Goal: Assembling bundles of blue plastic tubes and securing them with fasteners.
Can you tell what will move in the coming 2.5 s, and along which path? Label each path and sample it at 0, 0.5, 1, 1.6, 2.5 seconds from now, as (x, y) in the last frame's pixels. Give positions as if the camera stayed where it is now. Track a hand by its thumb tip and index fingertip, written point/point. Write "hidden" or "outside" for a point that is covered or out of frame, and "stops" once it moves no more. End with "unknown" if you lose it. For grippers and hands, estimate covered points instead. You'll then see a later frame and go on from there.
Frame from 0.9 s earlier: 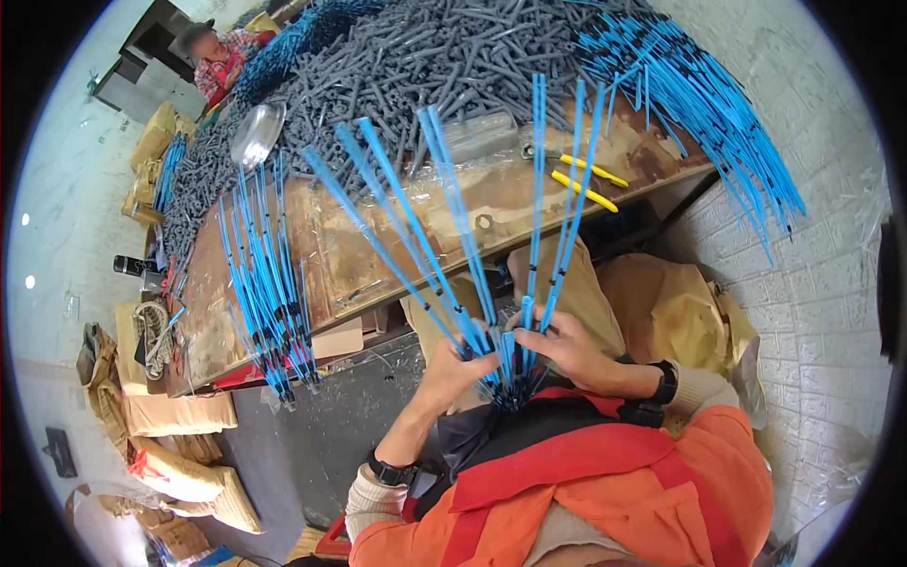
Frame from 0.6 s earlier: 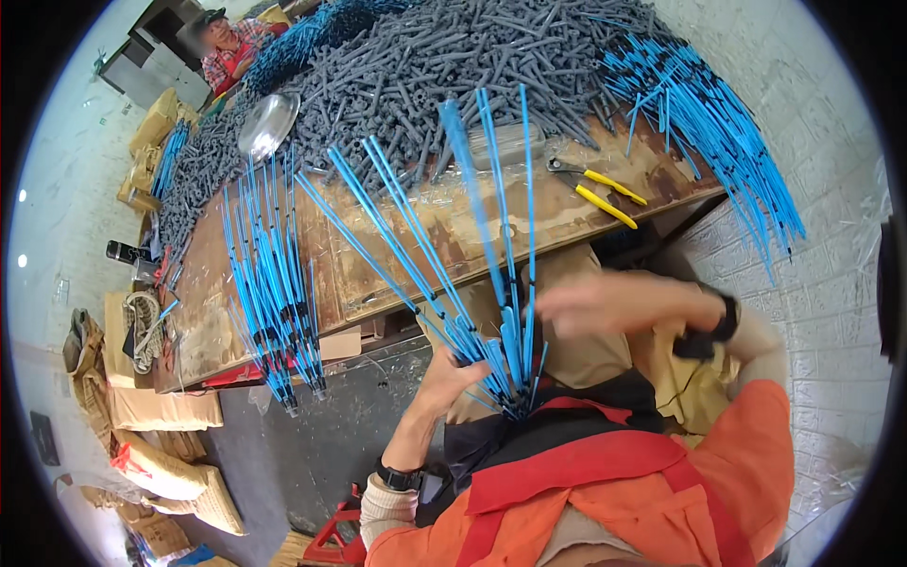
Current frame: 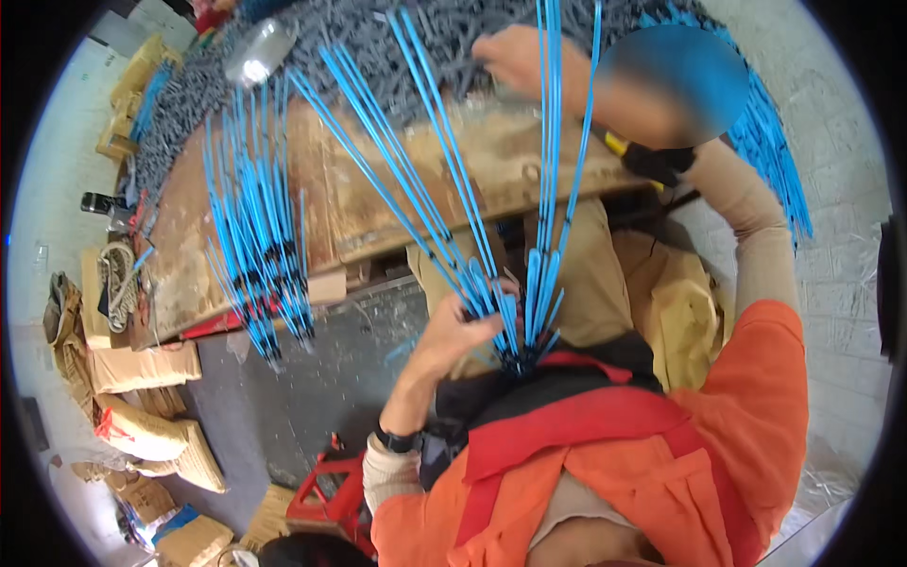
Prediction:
bundle of blue plastic ribs with black joints: (486, 295) (512, 324) (514, 343) (496, 353) (499, 359)
short grey plastic tube fastener: hidden (524, 246) (539, 322) (537, 331) (544, 351)
left hand: (503, 320)/(508, 293) (525, 344)/(529, 323) (527, 362)/(524, 348) (524, 366)/(516, 349) (533, 366)/(517, 340)
right hand: (494, 78)/(489, 71) (557, 266)/(537, 249) (541, 307)/(531, 308) (542, 314)/(525, 314) (549, 341)/(538, 340)

